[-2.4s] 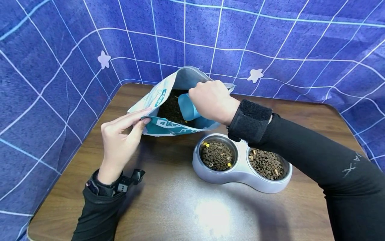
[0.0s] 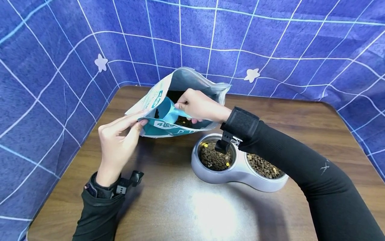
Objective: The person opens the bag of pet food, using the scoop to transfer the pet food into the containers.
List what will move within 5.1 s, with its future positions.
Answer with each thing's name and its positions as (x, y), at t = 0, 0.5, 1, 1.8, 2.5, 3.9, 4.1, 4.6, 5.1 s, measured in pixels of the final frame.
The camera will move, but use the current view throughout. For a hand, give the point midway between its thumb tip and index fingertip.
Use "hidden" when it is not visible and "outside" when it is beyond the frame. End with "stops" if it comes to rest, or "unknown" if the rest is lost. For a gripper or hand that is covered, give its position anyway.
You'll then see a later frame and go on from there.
light blue plastic scoop: (171, 111) (173, 108) (179, 105) (193, 101) (202, 100) (245, 92) (252, 92) (267, 95) (277, 100)
right hand: (172, 109) (177, 106) (185, 103) (207, 103) (220, 100) (269, 88) (276, 87) (293, 91) (302, 98)

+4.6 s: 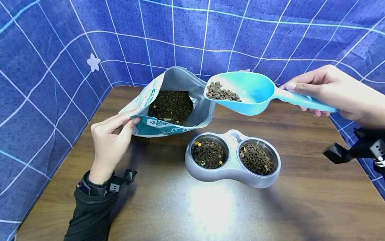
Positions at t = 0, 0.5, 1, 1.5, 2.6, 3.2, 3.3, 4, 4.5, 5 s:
light blue plastic scoop: (256, 94) (269, 98) (268, 105) (255, 123) (239, 135) (235, 133) (234, 133) (231, 130) (236, 119) (260, 115)
right hand: (281, 90) (289, 96) (285, 103) (270, 118) (247, 130) (240, 129) (239, 128) (239, 125) (249, 116) (273, 114)

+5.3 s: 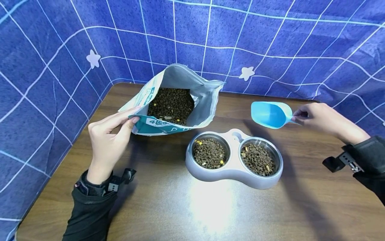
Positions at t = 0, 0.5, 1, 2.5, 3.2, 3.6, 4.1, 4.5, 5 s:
light blue plastic scoop: (277, 115) (288, 120) (287, 128) (274, 146) stops
teal pet food bag: (171, 104) (172, 104) (172, 103) (172, 103) (169, 103) (170, 104) (166, 104) (161, 108) (164, 105)
left hand: (133, 114) (133, 114) (134, 113) (133, 114) (134, 113) (139, 108) (131, 105) (115, 103) (120, 98)
right hand: (287, 120) (297, 130) (297, 142) (291, 114) (208, 89) (208, 88) (209, 83) (209, 80) (192, 84)

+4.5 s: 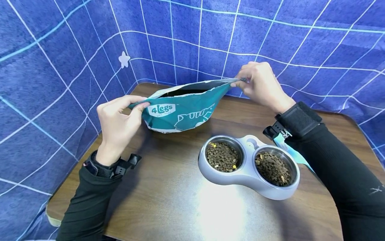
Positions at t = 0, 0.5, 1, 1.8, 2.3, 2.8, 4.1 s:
left hand: (143, 100) (148, 95) (144, 97) (175, 88) (182, 87) (178, 83) (158, 91)
right hand: (230, 84) (213, 87) (203, 88) (202, 87) (202, 86) (187, 87) (199, 83)

